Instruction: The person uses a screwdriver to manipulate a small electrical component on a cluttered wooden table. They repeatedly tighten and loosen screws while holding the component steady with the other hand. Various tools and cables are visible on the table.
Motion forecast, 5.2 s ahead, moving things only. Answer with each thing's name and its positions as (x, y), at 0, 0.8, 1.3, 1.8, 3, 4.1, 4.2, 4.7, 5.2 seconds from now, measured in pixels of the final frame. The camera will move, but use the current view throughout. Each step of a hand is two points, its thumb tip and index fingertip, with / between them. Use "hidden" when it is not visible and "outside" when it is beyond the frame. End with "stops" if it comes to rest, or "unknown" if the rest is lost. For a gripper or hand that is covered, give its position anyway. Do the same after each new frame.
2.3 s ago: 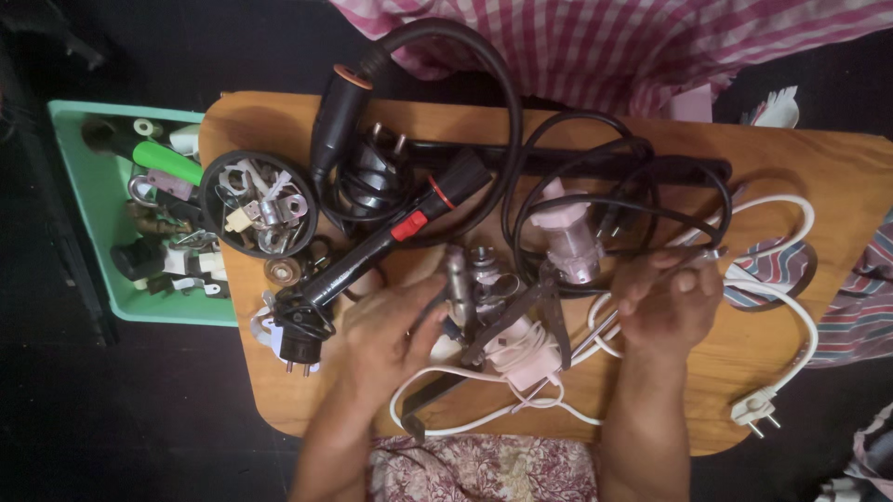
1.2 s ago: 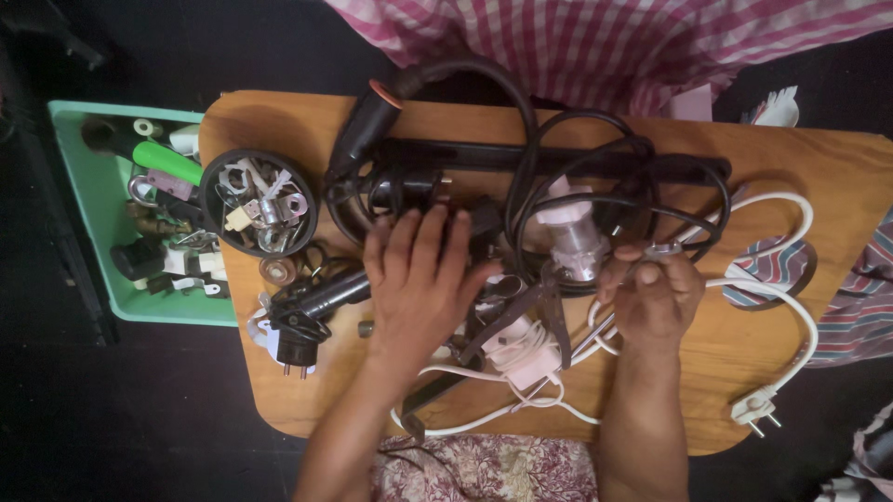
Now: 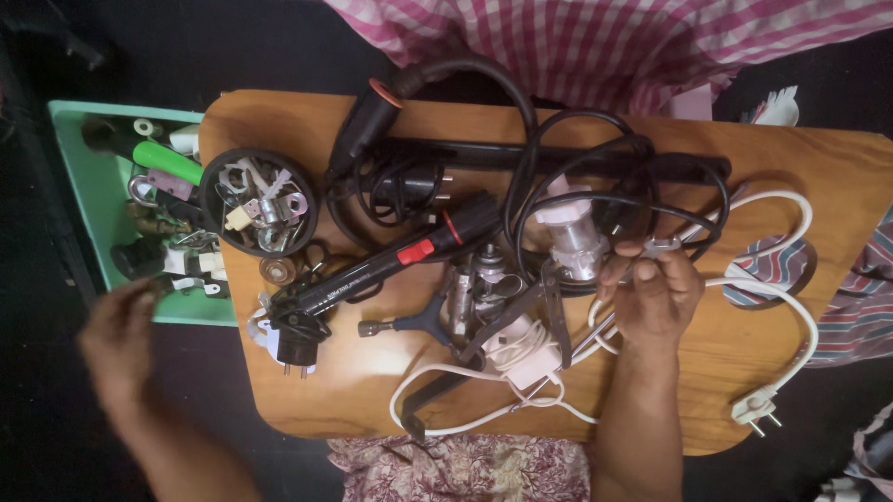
small screwdriver: (653, 247) (653, 243) (653, 245) (650, 242) (649, 247) (644, 236) (645, 235) (578, 335) (493, 328)
black and cream cylindrical fitting: hidden hidden hidden hidden hidden (34, 261) (131, 326) (443, 327) (430, 301)
white metal clamp bracket: (195, 284) (198, 284) (306, 459) (435, 346) (433, 354) stops
left hand: (152, 293)/(150, 280) (212, 279)/(205, 273) (332, 422)/(334, 397) (435, 371)/(419, 337) (344, 418)/(330, 389) (37, 273)/(43, 261) (89, 348)/(101, 329) (432, 352)/(421, 317) (447, 321)/(419, 291)
right hand: (650, 269)/(633, 247) (648, 261)/(631, 241) (645, 264)/(631, 242) (642, 261)/(626, 244) (638, 269)/(627, 247) (635, 256)/(621, 239) (634, 256)/(623, 237) (582, 334)/(595, 319) (507, 349)/(516, 327)

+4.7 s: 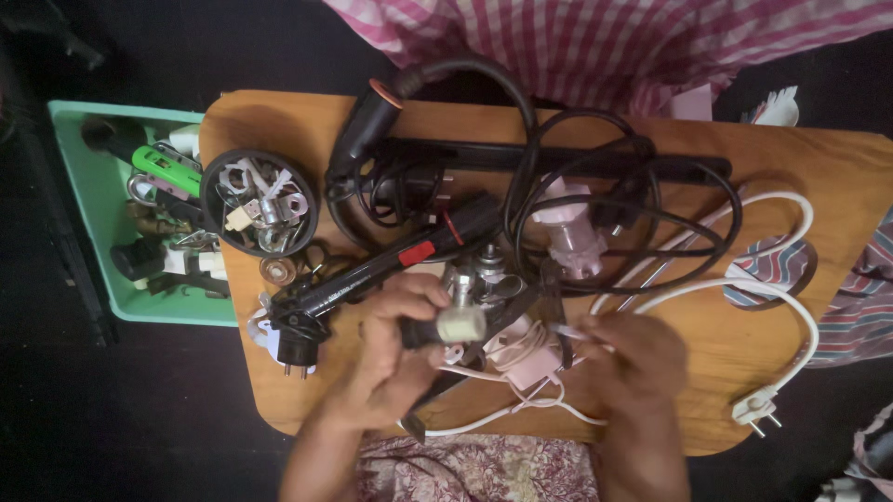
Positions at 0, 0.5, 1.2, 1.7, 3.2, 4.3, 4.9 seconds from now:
small screwdriver: (578, 335) (493, 328) (502, 324) (482, 320) (461, 319) (467, 331) (445, 316)
black and cream cylindrical fitting: (444, 328) (430, 302) (471, 299) (442, 296) (425, 301) (407, 313) (413, 299)
left hand: (433, 352)/(421, 317) (447, 322)/(419, 292) (471, 320)/(479, 311) (459, 324)/(436, 308) (436, 330)/(422, 310) (383, 322)/(397, 291) (409, 322)/(396, 284)
right hand: (582, 334)/(595, 319) (507, 349)/(516, 328) (505, 413)/(511, 339) (487, 352)/(492, 325) (466, 351)/(469, 313) (495, 358)/(494, 331) (480, 379)/(456, 326)

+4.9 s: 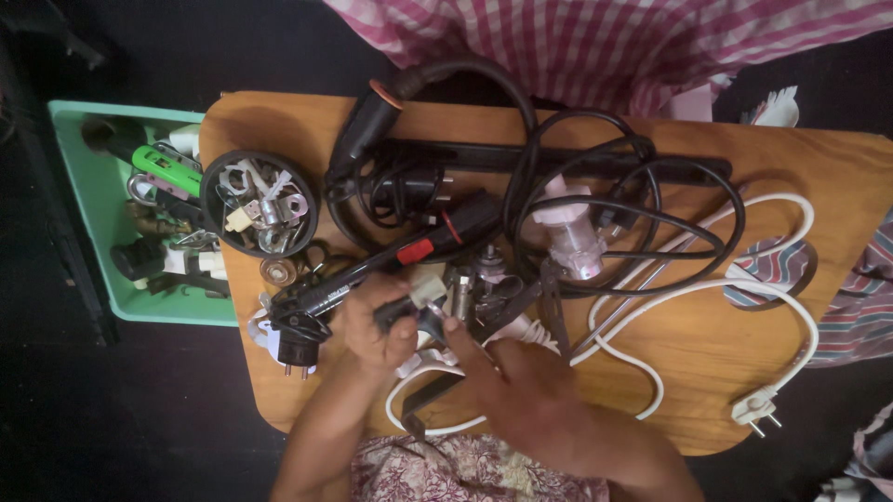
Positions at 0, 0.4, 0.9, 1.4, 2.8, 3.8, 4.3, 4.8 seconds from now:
small screwdriver: (444, 317) (470, 312) (443, 310) (426, 320) (459, 316) (471, 317) (480, 318) (480, 316)
black and cream cylindrical fitting: (412, 300) (436, 296) (415, 290) (409, 292) (423, 298) (447, 298) (455, 293) (460, 288)
left hand: (407, 323)/(394, 285) (453, 303)/(424, 270) (403, 321)/(398, 283) (384, 303)/(392, 270) (417, 317)/(409, 276) (456, 310)/(448, 288) (459, 318)/(446, 285) (463, 317)/(453, 282)
right hand: (479, 380)/(454, 327) (496, 367)/(480, 311) (475, 356)/(458, 323) (449, 341)/(445, 326) (519, 374)/(484, 330) (522, 382)/(491, 328) (523, 386)/(503, 330) (521, 386)/(499, 328)

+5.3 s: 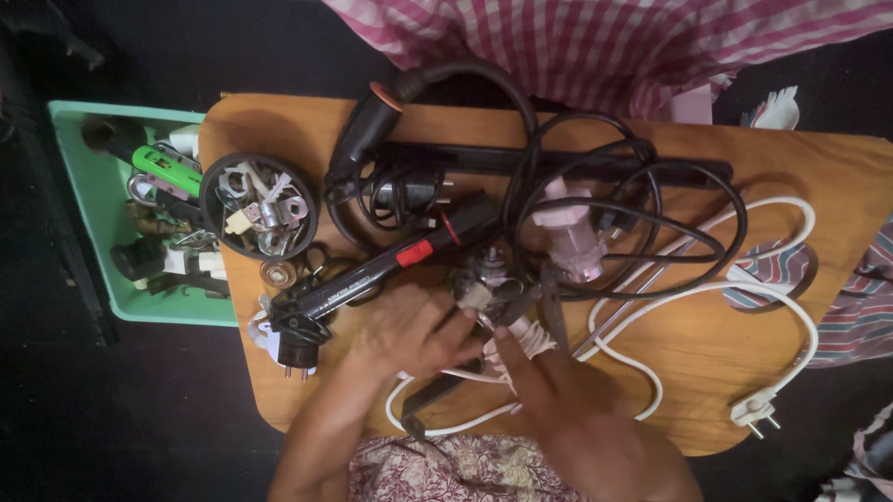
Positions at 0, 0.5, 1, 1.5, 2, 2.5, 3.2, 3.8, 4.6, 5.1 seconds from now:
small screwdriver: (491, 326) (472, 325) (480, 318) (485, 301) (491, 308) (511, 356) (497, 314) (495, 315) (498, 300) (496, 301)
black and cream cylindrical fitting: (467, 301) (445, 303) (415, 284) (459, 282) (460, 286) (461, 294) (451, 292) (463, 282) (468, 274) (460, 281)
left hand: (483, 340)/(464, 307) (460, 327)/(445, 289) (407, 314)/(400, 280) (469, 306)/(452, 281) (466, 295)/(451, 272) (467, 299)/(452, 274) (461, 296)/(451, 280) (457, 295)/(453, 280) (462, 290)/(459, 266) (468, 293)/(452, 270)
right hand: (513, 419)/(506, 337) (504, 385)/(484, 339) (518, 381)/(504, 325) (518, 342)/(502, 307) (505, 324)/(500, 305) (523, 360)/(519, 346) (512, 332)/(510, 315) (512, 341)/(505, 321) (512, 329)/(513, 311) (506, 330)/(512, 308)

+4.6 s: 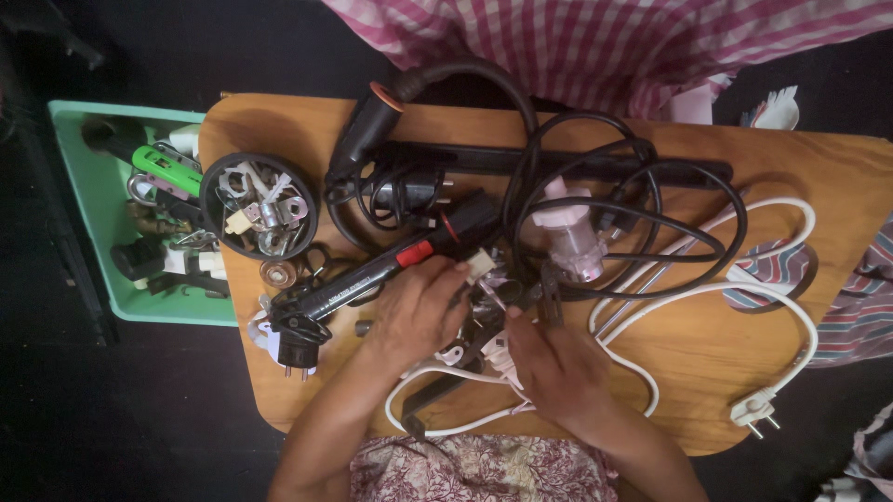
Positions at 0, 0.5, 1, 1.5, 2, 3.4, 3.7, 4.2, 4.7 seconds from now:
small screwdriver: (498, 301) (497, 302) (502, 296) (498, 296) (491, 293) (495, 333) (498, 300) (500, 292) (502, 302)
black and cream cylindrical fitting: (469, 275) (460, 282) (457, 278) (462, 287) (463, 279) (441, 302) (456, 282) (476, 268) (463, 282)
left hand: (463, 291)/(459, 267) (468, 294)/(452, 271) (465, 289)/(444, 274) (463, 301)/(448, 276) (461, 290)/(447, 276) (458, 309)/(434, 285) (459, 289)/(448, 269) (467, 288)/(474, 266) (478, 313)/(456, 272)
right hand: (513, 330)/(513, 312) (506, 331)/(512, 310) (516, 316)/(516, 302) (512, 317)/(511, 298) (515, 322)/(504, 297) (514, 347)/(514, 345) (529, 324)/(513, 310) (523, 331)/(510, 306) (523, 352)/(518, 314)

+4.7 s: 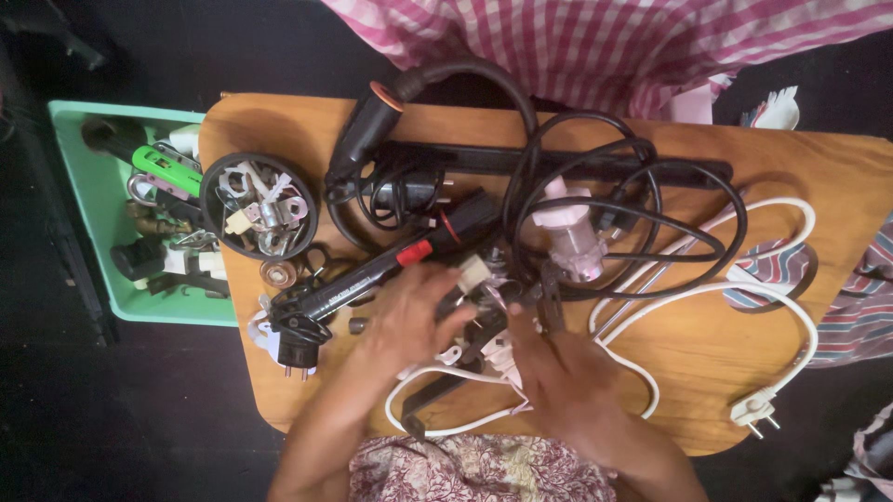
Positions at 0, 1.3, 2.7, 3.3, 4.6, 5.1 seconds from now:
small screwdriver: (502, 301) (488, 302) (481, 315) (474, 377) (505, 314) (514, 307)
black and cream cylindrical fitting: (463, 282) (458, 287) (448, 289) (404, 337) (459, 292) (479, 283)
left hand: (478, 313)/(456, 271) (471, 317)/(445, 271) (422, 299)/(441, 275) (393, 317)/(414, 325) (470, 302)/(452, 281) (475, 304)/(473, 283)
right hand: (524, 352)/(519, 314) (503, 338)/(510, 315) (507, 336)/(500, 318) (507, 397)/(505, 374) (521, 358)/(528, 338) (529, 348)/(536, 328)

